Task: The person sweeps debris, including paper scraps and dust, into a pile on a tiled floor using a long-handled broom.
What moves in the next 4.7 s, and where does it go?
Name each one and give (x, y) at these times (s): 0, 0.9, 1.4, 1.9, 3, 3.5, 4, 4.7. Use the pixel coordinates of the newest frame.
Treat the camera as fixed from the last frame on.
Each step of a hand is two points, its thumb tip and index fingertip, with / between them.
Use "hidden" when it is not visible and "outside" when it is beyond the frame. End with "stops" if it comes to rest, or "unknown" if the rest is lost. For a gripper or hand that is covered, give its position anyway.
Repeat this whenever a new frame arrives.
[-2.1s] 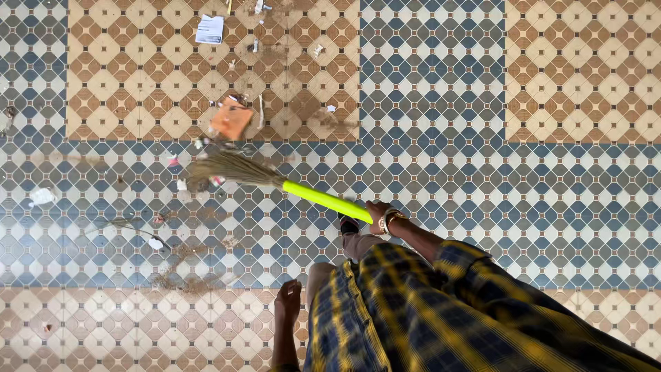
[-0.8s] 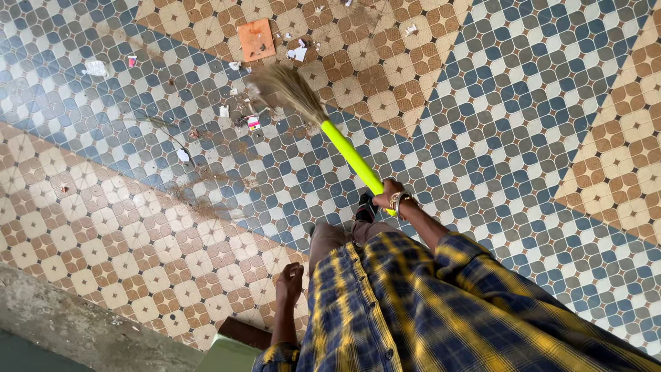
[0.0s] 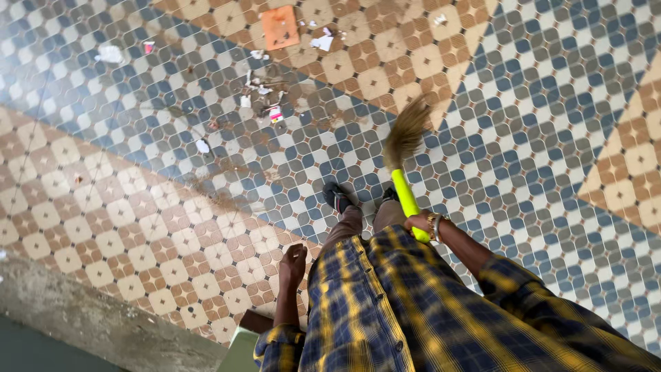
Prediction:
grass broom with neon green handle: (399, 174) (391, 146) (326, 150) (358, 125) (318, 121) (371, 146) (331, 85) (514, 113)
left hand: (304, 247)/(300, 244) (296, 245)/(293, 243) (293, 272)/(290, 271) (291, 253)/(288, 251) (288, 249)/(286, 247) (278, 252)/(278, 251) (284, 240)/(282, 239) (328, 175)/(322, 176)
right hand: (407, 224)/(409, 224) (399, 209)/(402, 210) (350, 190)/(352, 192) (383, 206)/(385, 208) (361, 213)/(365, 211) (368, 201)/(371, 202) (366, 178)/(372, 177) (481, 126)/(485, 129)

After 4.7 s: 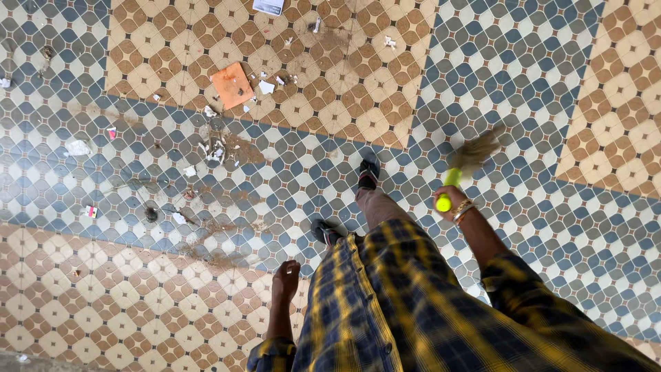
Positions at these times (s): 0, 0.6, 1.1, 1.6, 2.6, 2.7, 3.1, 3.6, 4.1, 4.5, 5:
grass broom with neon green handle: (455, 170) (318, 88) (468, 75) (376, 89) (446, 63) (447, 66) (353, 54) (373, 24) (399, 23) outside outside
white printed paper sheet: (268, 4) (268, 4) (268, 4) (268, 4) (268, 4) (268, 4) (268, 4) (268, 4) (268, 4) outside outside
left hand: (298, 262)/(293, 260) (316, 234)/(312, 233) (320, 222)/(315, 221) (323, 234)/(318, 234) (327, 218)/(322, 219) (327, 223)/(323, 224) (332, 228)/(325, 231) (319, 168)/(313, 170) (290, 102)/(288, 103) (278, 89)/(276, 95) (272, 64)/(270, 70)
right hand: (429, 187)/(434, 188) (375, 161)/(379, 158) (450, 156)/(453, 157) (391, 150)/(392, 150) (439, 139)/(441, 143) (435, 127)/(438, 128) (392, 105)/(395, 108) (421, 119)/(425, 117) (413, 79)/(417, 83) (379, 51)/(388, 48) (408, 23)/(412, 32)

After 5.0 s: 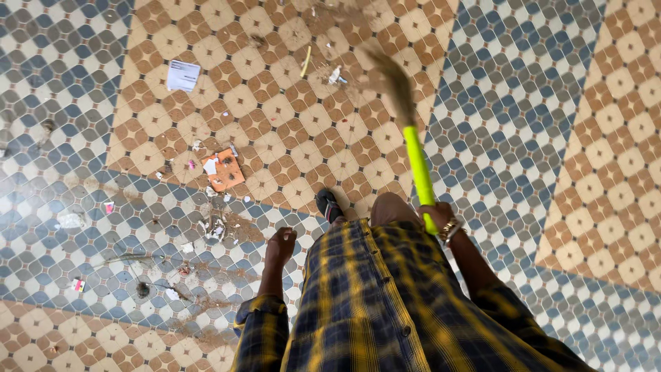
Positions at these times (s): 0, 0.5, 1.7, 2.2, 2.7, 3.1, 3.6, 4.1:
grass broom with neon green handle: (410, 132) (398, 117) (443, 90) (368, 60) (485, 6) (409, 1) outside outside
pale yellow stick: (306, 62) (306, 62) (306, 62) (285, 45) (232, 71) stops
left hand: (293, 231)/(289, 229) (314, 241)/(308, 241) (400, 253)/(392, 256) (397, 225)/(389, 228) (364, 162)/(357, 166) (327, 139)/(320, 144) (326, 108)/(320, 115) (355, 72)/(347, 84)
right hand: (417, 208)/(420, 213) (415, 162)/(418, 163) (454, 135)/(456, 134) (452, 118)/(449, 107) (485, 77)/(487, 81) (425, 59)/(427, 61) (409, 32)/(413, 21) outside

